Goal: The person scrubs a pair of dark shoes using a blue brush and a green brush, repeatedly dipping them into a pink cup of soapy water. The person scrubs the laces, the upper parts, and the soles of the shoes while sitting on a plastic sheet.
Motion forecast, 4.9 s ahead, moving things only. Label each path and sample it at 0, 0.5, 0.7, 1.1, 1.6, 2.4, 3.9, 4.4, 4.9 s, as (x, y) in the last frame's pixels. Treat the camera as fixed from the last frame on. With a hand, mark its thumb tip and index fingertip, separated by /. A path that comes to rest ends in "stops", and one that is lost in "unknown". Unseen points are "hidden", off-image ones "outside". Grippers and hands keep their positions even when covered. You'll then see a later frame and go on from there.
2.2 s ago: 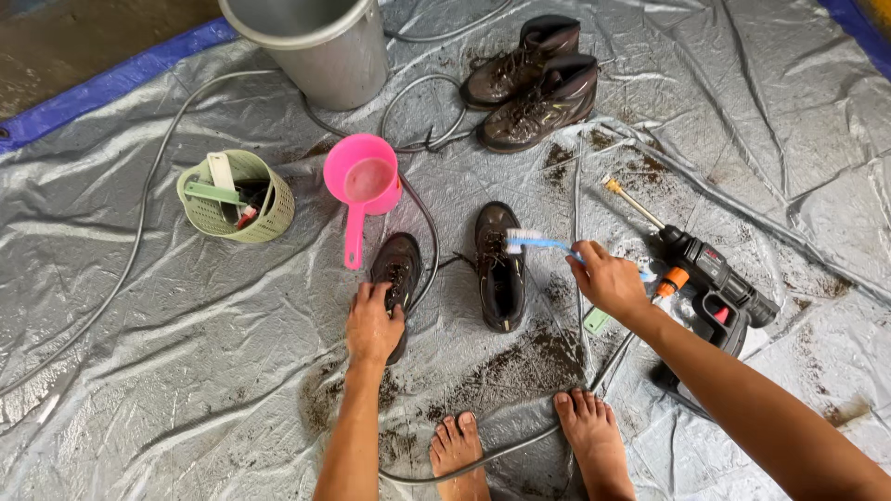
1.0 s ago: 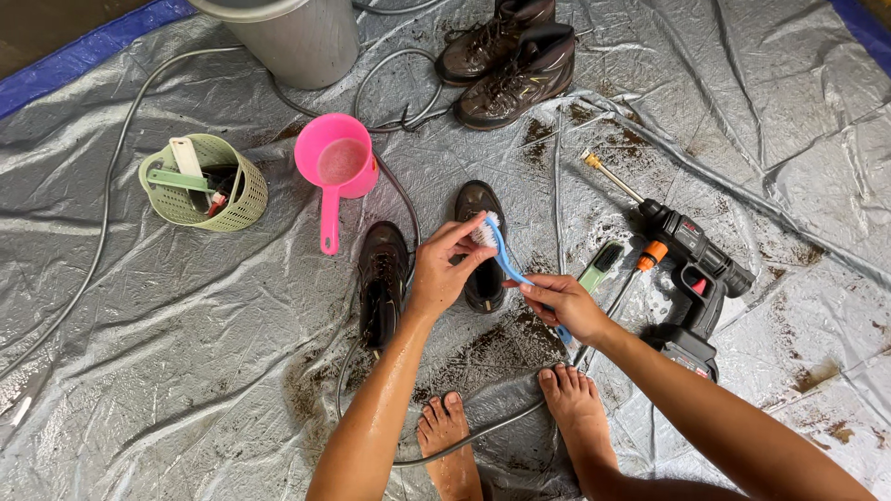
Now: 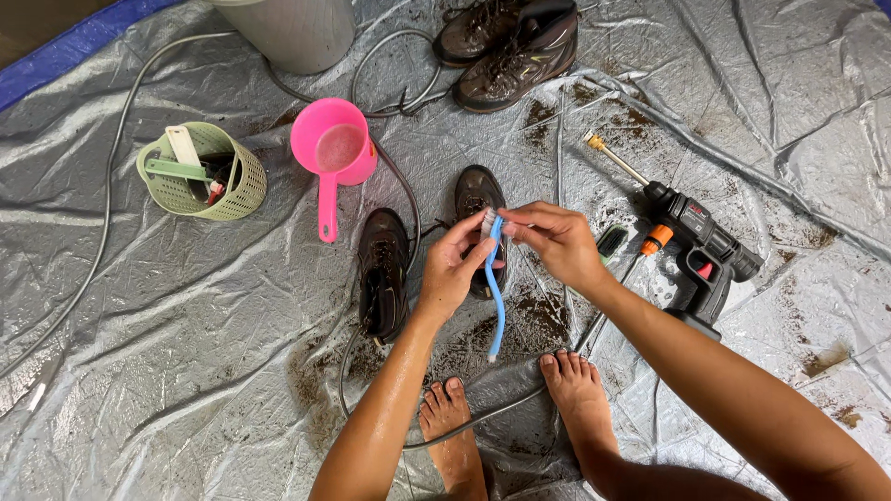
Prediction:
blue brush with white bristles: (494, 284) (504, 266) (503, 260) (509, 252) (515, 244) (520, 243) (493, 199) (461, 175) (409, 147)
pink cup with long handle: (333, 141) (333, 141) (333, 141) (333, 141) (333, 141) (329, 142) (330, 140) (333, 144) (347, 159)
left hand: (494, 243)/(487, 210) (474, 226)/(458, 206) (479, 223)/(462, 219) (445, 228)/(449, 226) (457, 260)/(453, 228) (343, 191)/(314, 180) (486, 223)/(478, 200) (349, 186)/(307, 176) (369, 199)/(367, 205)
right hand: (506, 230)/(502, 216) (499, 294)/(495, 292) (500, 284)/(499, 277) (508, 281)/(508, 265) (513, 273)/(511, 260) (529, 269)/(528, 261) (491, 224)/(501, 214) (477, 197)/(485, 186) (433, 163)/(428, 150)

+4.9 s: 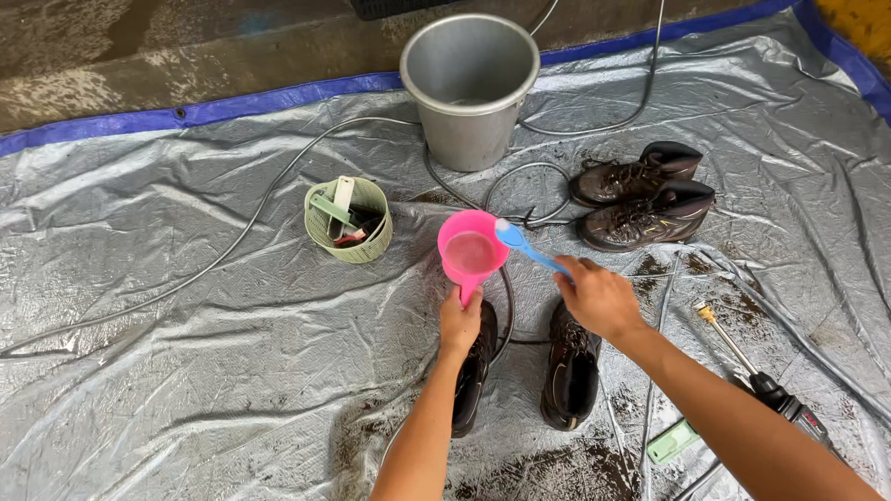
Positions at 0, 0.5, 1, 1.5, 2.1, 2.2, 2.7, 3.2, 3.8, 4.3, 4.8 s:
blue brush with white bristles: (542, 257) (526, 270) (542, 279) (542, 281) (547, 282) (542, 290) (563, 286) (636, 386) (638, 401) (643, 396) hidden
pink cup with long handle: (472, 246) (504, 251) (524, 265) (521, 262) (527, 270) (526, 270) (488, 256) (446, 259) stops
left hand: (478, 286)/(471, 290) (494, 308)/(482, 308) (506, 314)/(492, 316) (505, 311)/(491, 317) (510, 318)/(496, 322) (511, 319)/(495, 323) (482, 301)/(473, 310) (456, 311)/(416, 289) (566, 385)/(566, 367) (572, 345)/(576, 334) (600, 360)/(594, 360)
right hand: (560, 278)/(557, 265) (546, 276)/(550, 280) (564, 286)/(563, 294) (562, 286)/(557, 290) (567, 299)/(563, 300) (561, 297)/(562, 300) (585, 306)/(578, 292) (657, 410)/(648, 394) (656, 428)/(649, 409) (671, 434)/(656, 412) (610, 398)/(598, 376)

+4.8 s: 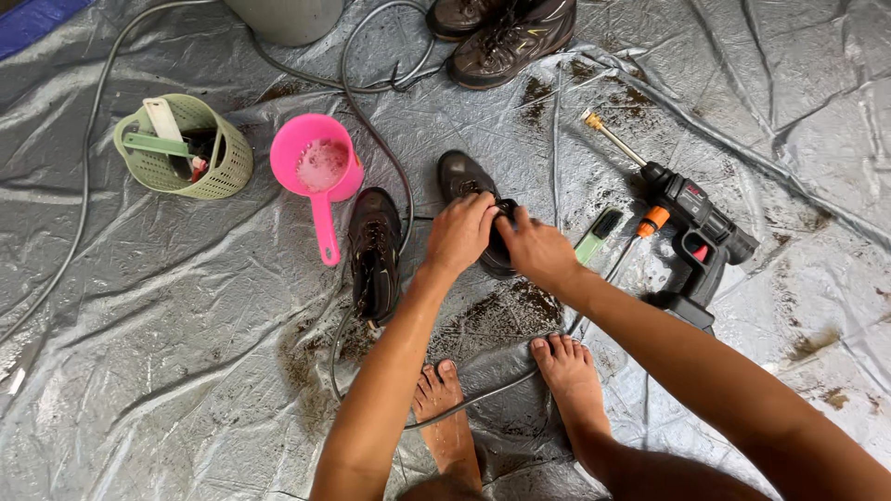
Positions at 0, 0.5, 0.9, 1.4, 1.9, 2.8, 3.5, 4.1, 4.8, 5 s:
dark lace-up shoe: (479, 209) (475, 212) (477, 216) (480, 216) (480, 224) (485, 215) (495, 257) (511, 289) stops
left hand: (496, 209)/(492, 211) (481, 218)/(479, 208) (484, 226)/(484, 213) (483, 221)/(478, 215) (431, 286)/(437, 234) (498, 238)/(490, 216) (489, 281)/(490, 250) (508, 315)/(512, 297) (512, 293)/(512, 287) (510, 296)/(510, 287)
right hand: (513, 242)/(501, 226) (511, 251)/(494, 227) (511, 257)/(504, 236) (518, 270)/(509, 245) (512, 252)/(503, 235) (517, 268)/(506, 247) (516, 305)/(511, 281) (529, 339)/(525, 314) (542, 345)/(533, 322) (527, 340)/(521, 319)

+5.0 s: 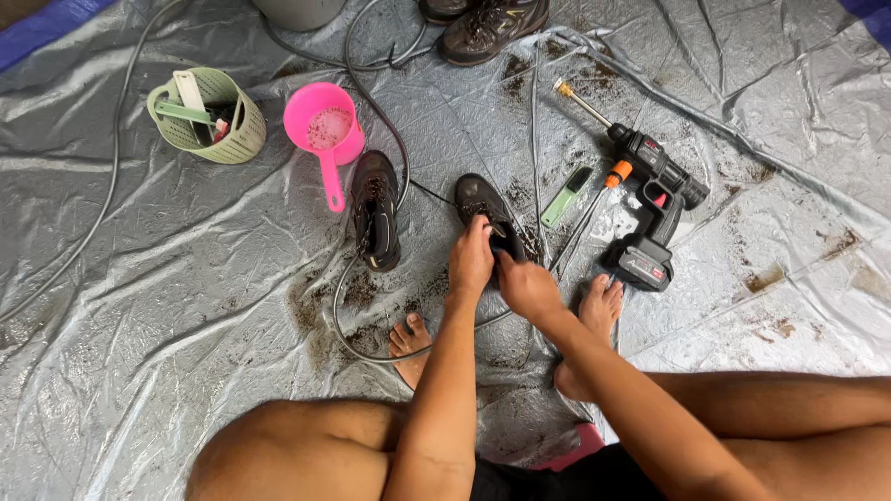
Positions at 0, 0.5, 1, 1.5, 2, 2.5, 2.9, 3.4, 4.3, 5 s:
pink cup with long handle: (323, 122) (323, 122) (323, 122) (323, 122) (323, 122) (323, 122) (323, 122) (323, 122) (323, 122) (343, 144)
dark lace-up shoe: (376, 212) (376, 212) (376, 212) (376, 212) (368, 207) (397, 223) (432, 235) (446, 239) (445, 246) (445, 246)
left hand: (488, 229)/(488, 224) (488, 229)/(490, 226) (495, 228)/(493, 221) (425, 220)/(408, 213) (404, 229)/(386, 215) (426, 240)/(425, 226) (456, 264)/(452, 260) (481, 266)/(477, 255) (355, 199)/(356, 214) (356, 219)/(355, 220)
right hand: (504, 271)/(499, 256) (521, 271)/(517, 263) (502, 261)/(497, 247) (521, 266)/(517, 254) (519, 266)/(517, 253) (513, 262)/(516, 244) (514, 270)/(517, 253) stops

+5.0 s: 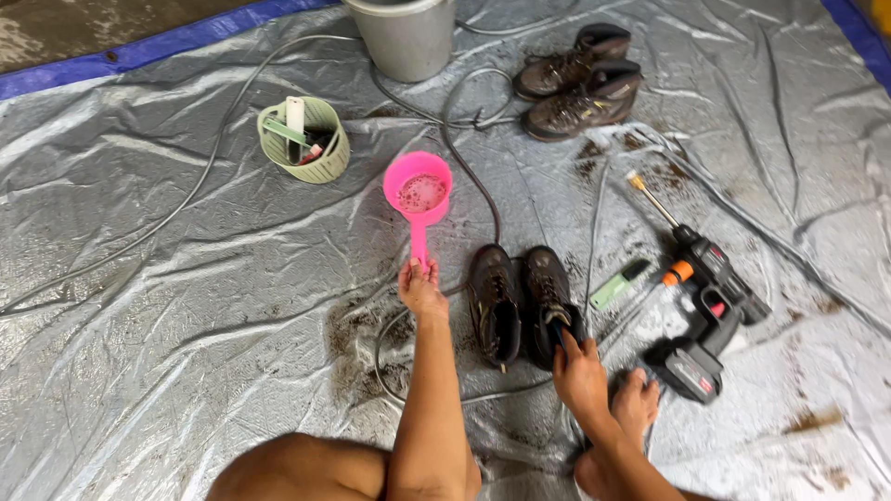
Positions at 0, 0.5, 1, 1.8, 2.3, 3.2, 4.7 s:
pink cup with long handle: (418, 188) (421, 228) (424, 236) stops
dark lace-up shoe: (494, 305) (494, 305) (495, 300) (450, 311) stops
dark lace-up shoe: (553, 306) (553, 306) (553, 306) (553, 306) (553, 306) (547, 293) (532, 290)
left hand: (414, 259)/(411, 260) (405, 305)/(406, 308) (544, 329)/(507, 294) (453, 340)/(449, 306) (481, 326)/(471, 298) (555, 301)/(559, 298) (534, 282)/(532, 273)
right hand: (558, 349)/(564, 329) (558, 342)/(562, 325) (556, 348)/(564, 327) (552, 343)/(560, 320) (551, 340)/(558, 320) (561, 330)/(565, 314) (565, 326)/(562, 326)

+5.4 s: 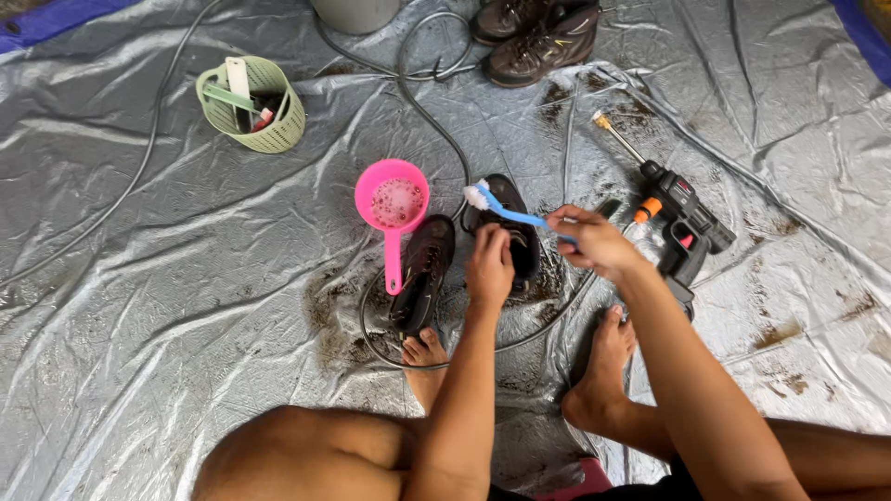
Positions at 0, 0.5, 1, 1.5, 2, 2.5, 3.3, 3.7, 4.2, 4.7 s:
blue brush with white bristles: (522, 217) (409, 202) (419, 210) (537, 267) (535, 265) (532, 263) (593, 244) (577, 265) (573, 267) (560, 276)
dark lace-up shoe: (508, 234) (510, 228) (511, 225) (513, 235) (513, 234) (515, 240) (549, 219) (548, 219) (546, 220) (533, 231)
left hand: (508, 245)/(507, 244) (517, 259)/(508, 240) (515, 228)/(502, 217) (514, 218)/(510, 214) (512, 276)/(520, 232) (536, 290)/(527, 226) (563, 280)/(581, 226) (560, 284)/(577, 227) (561, 284)/(573, 225) (558, 286)/(550, 226)
right hand: (554, 221)/(548, 218) (424, 216)/(426, 214) (435, 207)/(432, 203) (556, 277)/(553, 273) (525, 255)/(529, 249) (538, 264)/(537, 266) (626, 258)/(631, 266) (605, 279)/(608, 288) (604, 273)/(604, 283) (579, 286)/(573, 285)

